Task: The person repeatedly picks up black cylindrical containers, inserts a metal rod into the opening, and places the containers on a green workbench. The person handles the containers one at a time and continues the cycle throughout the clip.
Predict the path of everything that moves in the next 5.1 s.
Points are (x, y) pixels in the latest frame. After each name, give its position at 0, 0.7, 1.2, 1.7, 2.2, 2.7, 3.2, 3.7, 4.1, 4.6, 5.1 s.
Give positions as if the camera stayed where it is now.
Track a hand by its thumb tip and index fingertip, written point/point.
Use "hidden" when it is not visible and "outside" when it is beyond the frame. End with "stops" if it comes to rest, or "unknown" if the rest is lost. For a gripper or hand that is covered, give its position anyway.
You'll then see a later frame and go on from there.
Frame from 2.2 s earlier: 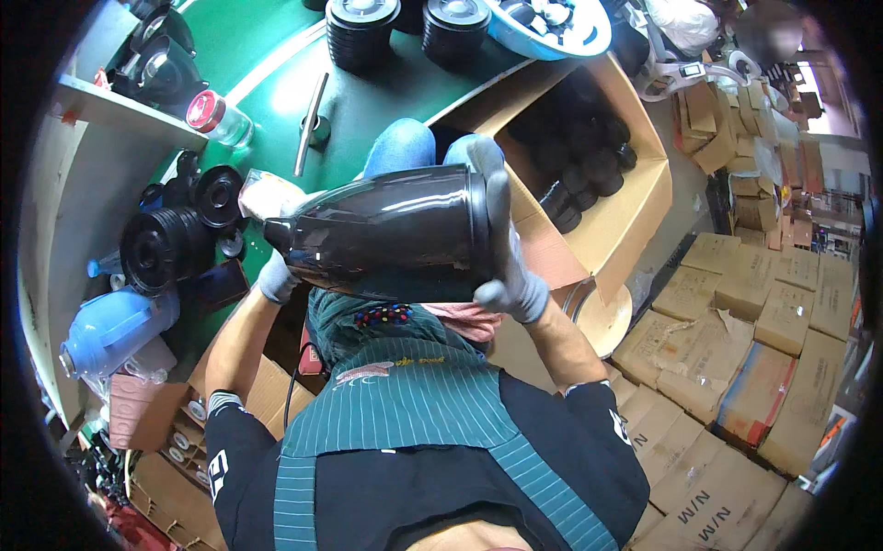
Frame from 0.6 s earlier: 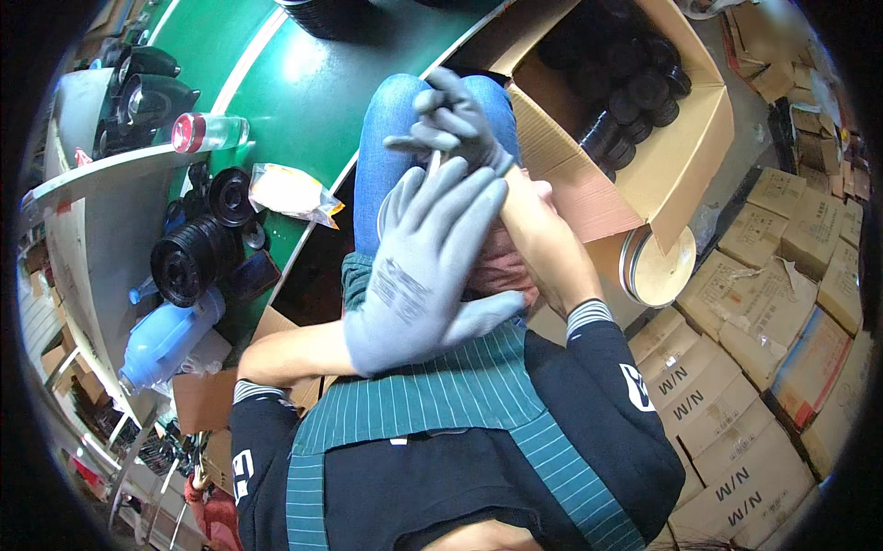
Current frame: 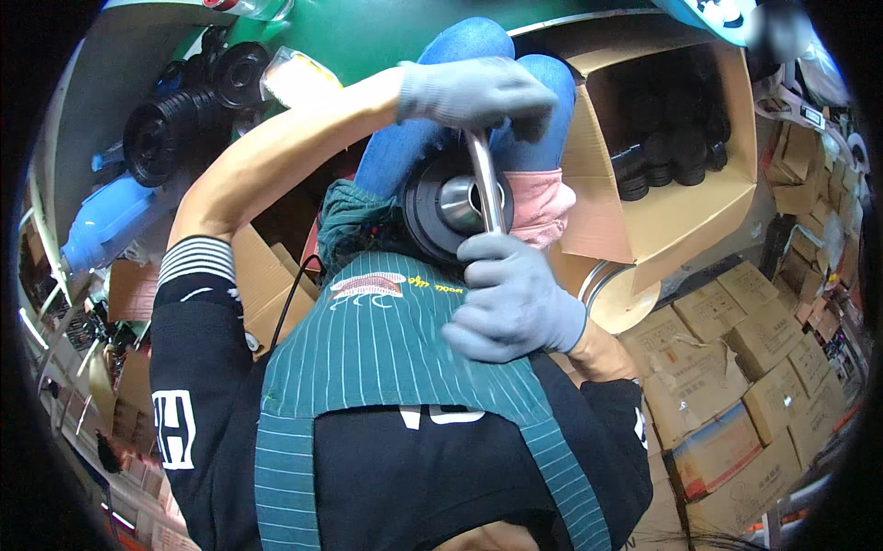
black thermos jug: (453, 209) (453, 209) (453, 209) (453, 209) (453, 209) (453, 209) (453, 209) (453, 209) (436, 231) (453, 121) outside
metal T-handle wrench: (483, 186) (460, 210) (488, 205) (457, 143) (462, 194) (450, 184) (477, 181) (421, 27) outside outside outside
left hand: (542, 113)/(535, 123) (456, 30)/(437, 12) (486, 176)/(454, 169) (472, 194)/(413, 184) (450, 157)/(411, 160) (472, 84)/(454, 137) (542, 117)/(522, 113) (373, 16)/(391, 39) (394, 8)/(372, 25) (352, 185)/(304, 146) (342, 78)/outside
right hand: (453, 331)/(472, 325) (588, 76)/(475, 26) (583, 55)/(471, 9) (516, 45)/(473, 48) (581, 171)/(564, 207) (501, 283)/(513, 283) (440, 324)/(457, 312) (454, 268)/(511, 174) (426, 281)/(458, 221) (599, 149)/(566, 94) (477, 11)/(416, 5)

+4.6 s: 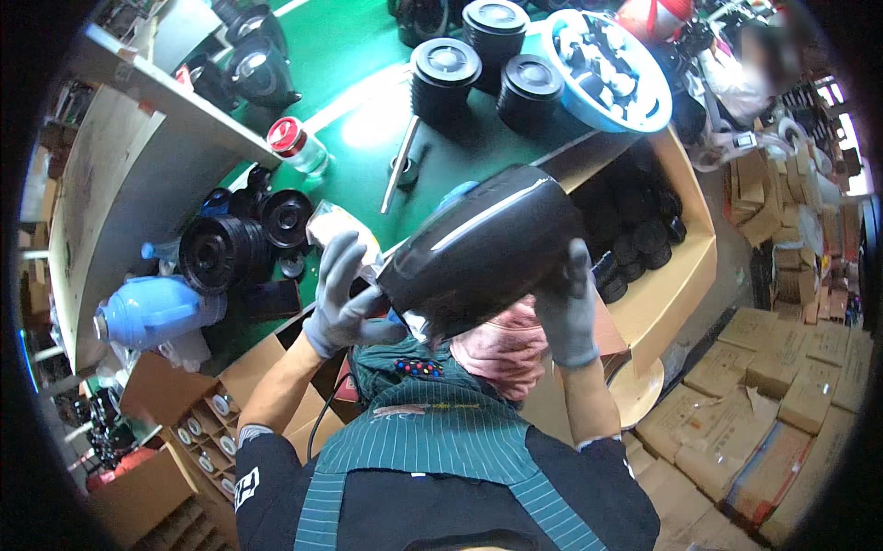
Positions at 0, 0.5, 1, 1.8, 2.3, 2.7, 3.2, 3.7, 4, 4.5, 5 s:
black thermos jug: (476, 255) (426, 173) (354, 15) (361, 15) stops
yellow and clear snack bag: (338, 229) (338, 229) (338, 229) (338, 229) (316, 242) (271, 213) (344, 287) (335, 301) (332, 301) (340, 290) (345, 285)
round black base cap: (286, 219) (286, 219) (286, 219) (286, 219) (286, 219) (286, 219) (286, 219) (293, 219) (308, 220) (347, 206) (402, 237)
left hand: (401, 309)/(376, 275) (400, 230)/(406, 169) (353, 14)/outside (334, 251)/(329, 264) (338, 254)/(340, 269) (283, 225)/(285, 235) (359, 315)/(358, 321) (359, 329)/(358, 340) (356, 328)/(357, 331) (356, 319)/(359, 327) (359, 317)/(360, 320)
right hand: (566, 254)/(539, 225) (470, 175)/(426, 172) (478, 196)/(430, 183) (480, 189)/(429, 180) unknown

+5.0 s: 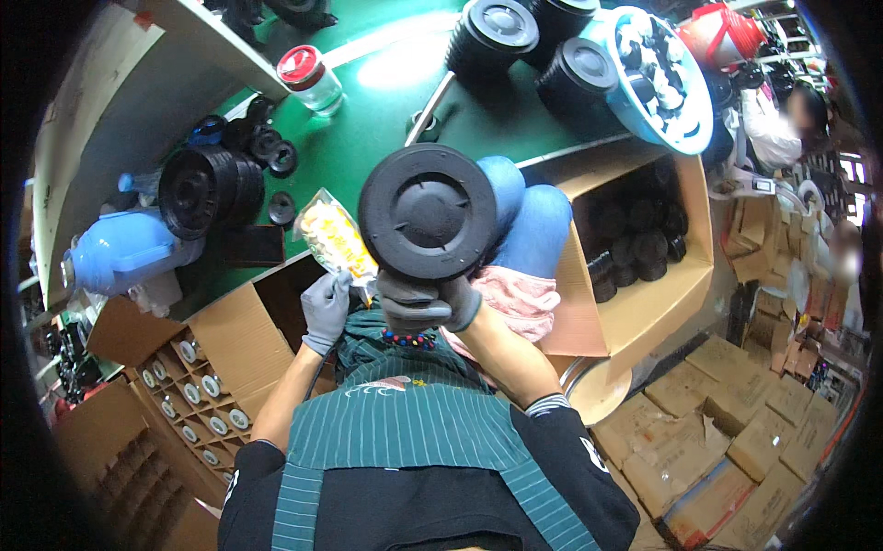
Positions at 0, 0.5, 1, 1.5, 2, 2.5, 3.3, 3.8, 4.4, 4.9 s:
yellow and clear snack bag: (338, 240) (343, 218) (329, 155) (306, 141) stops
round black base cap: (428, 214) (537, 121) (530, 136) (525, 134) (525, 134) (584, 160) (564, 207) (522, 134) (521, 123) (521, 123)
stack of black base caps: (203, 191) (203, 191) (203, 191) (203, 191) (185, 189) (210, 184) (202, 188) stops
black thermos jug: (299, 10) (299, 10) (299, 10) (299, 10) (299, 10) (299, 10) (299, 10) (299, 10) outside (450, 76)
left hand: (346, 277)/(346, 279) (357, 254)/(354, 255) (339, 184)/(336, 187) (259, 210)/(229, 185) (208, 218)/(175, 199) (222, 215)/(203, 187) (260, 219)/(234, 189) (396, 190)/(402, 162) outside (365, 109)/(389, 85)
right hand: (421, 243)/(425, 292) (566, 145)/(562, 166) (557, 145)/(554, 163) (550, 147)/(549, 172) (543, 155)/(544, 170) (562, 192)/(545, 213) (527, 233)/(514, 244) (534, 157)/(529, 174) (539, 150)/(531, 173) (491, 170)/(518, 87)

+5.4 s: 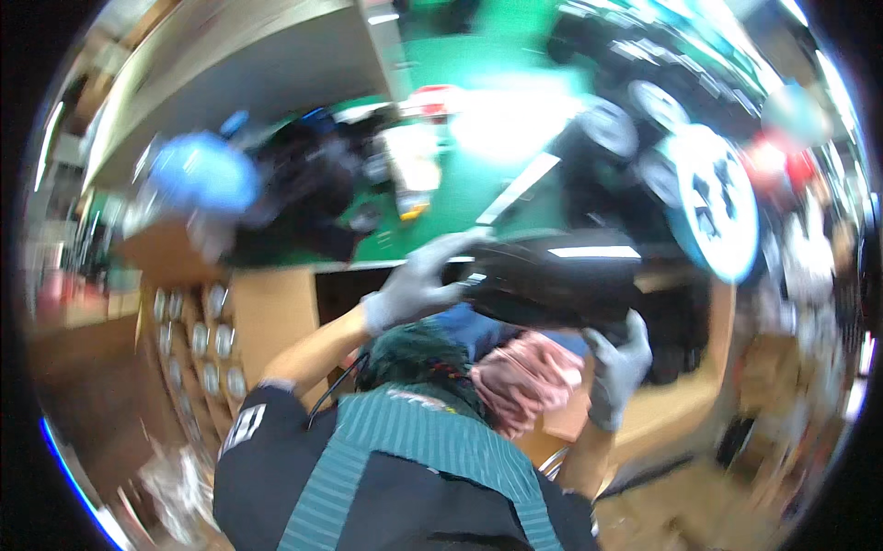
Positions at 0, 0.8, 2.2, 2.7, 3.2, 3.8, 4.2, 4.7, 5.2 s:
metal T-handle wrench: (517, 190) (517, 190) (517, 190) (517, 190) (517, 190) (517, 190) (517, 190) (512, 183) (560, 345)
black thermos jug: (549, 280) (434, 261) (512, 326) (511, 356) (506, 353) (486, 320) (544, 370) (535, 356) (524, 375)
round black base cap: (607, 128) (608, 127) (576, 356) (574, 399) (568, 392) (552, 373) (607, 398) (558, 354) (553, 375)
left hand: (475, 288)/(488, 238) (432, 259)/(435, 241) (472, 292)/(497, 271) (475, 319)/(504, 294) (475, 322)/(507, 296) (454, 291)/(468, 277) (501, 343)/(541, 336) (504, 205)/(501, 176) (547, 349)/(585, 333)
right hand: (583, 334)/(613, 295) (573, 144)/(636, 127) (573, 362)/(568, 333) (579, 381)/(587, 337) (568, 369)/(556, 335) (529, 409)/(606, 362) (593, 367)/(598, 343) (591, 335)/(599, 310) (631, 336)/(624, 316)

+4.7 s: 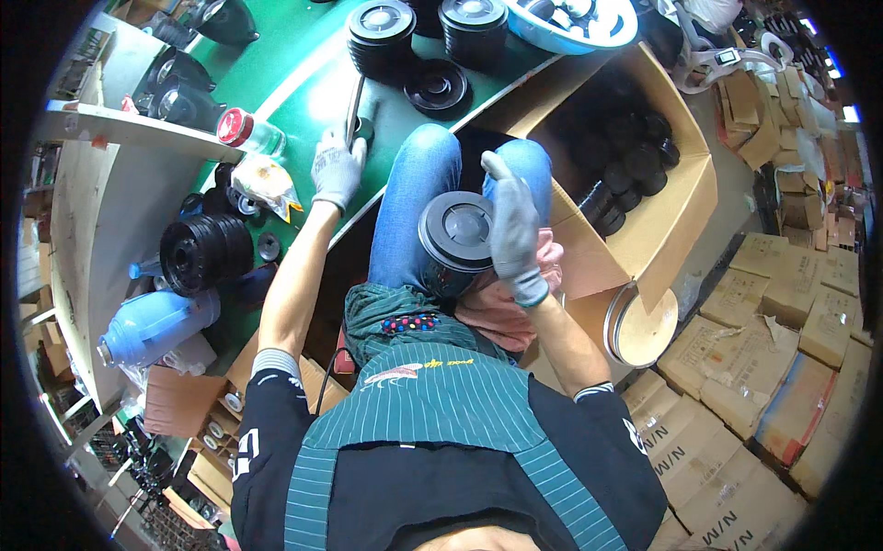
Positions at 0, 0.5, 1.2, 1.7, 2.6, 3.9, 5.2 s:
metal T-handle wrench: (355, 121) (465, 219) (459, 248) (448, 259) (468, 235) (322, 154) (322, 154)
black thermos jug: (455, 245) (459, 270) (459, 270) (459, 270) (459, 270) (287, 62) outside
round black base cap: (462, 229) (473, 252) (452, 262) (443, 261) (466, 265) (355, 28) hidden
black thermos jug: (225, 19) (225, 19) (225, 19) (225, 19) (225, 19) (225, 19) (261, 28)
left hand: (361, 143)/(342, 124) (448, 233)/(472, 191) (492, 152)/(520, 182) (501, 135)/(511, 108) (471, 233)/(456, 231) (282, 116)/(247, 93) (224, 61)/(226, 44)
right hand: (496, 186)/(490, 159) (547, 159)/(519, 145) (448, 368)/(477, 359) (501, 157)/(410, 200) (471, 202)/(471, 192) (432, 101)/(388, 110) (390, 137)/(379, 100)

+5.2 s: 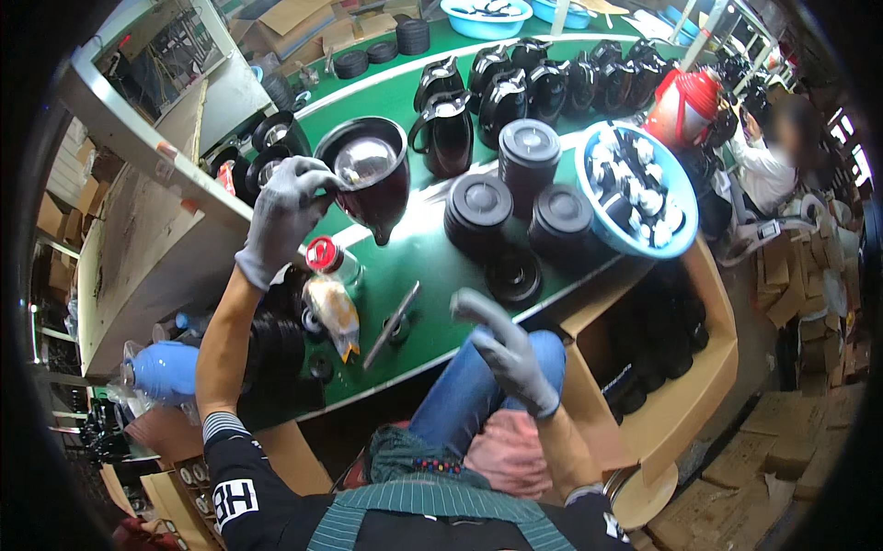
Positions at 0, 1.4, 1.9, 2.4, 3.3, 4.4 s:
black thermos jug: (367, 172) (400, 383) (415, 366) (427, 384) (465, 426) (432, 400)
round black base cap: (561, 209) (561, 209) (561, 208) (476, 403) (534, 417) (512, 409)
left hand: (327, 198)/(333, 183) (383, 389)/(395, 378) (407, 382)/(420, 369) (418, 388)/(432, 374) (397, 401)/(404, 382) (357, 375)/(378, 361)
right hand: (467, 340)/(463, 297) (565, 233)/(583, 247) (544, 220)/(563, 201) (478, 445)/(481, 397) (540, 384)/(509, 370) (512, 485)/(555, 392)

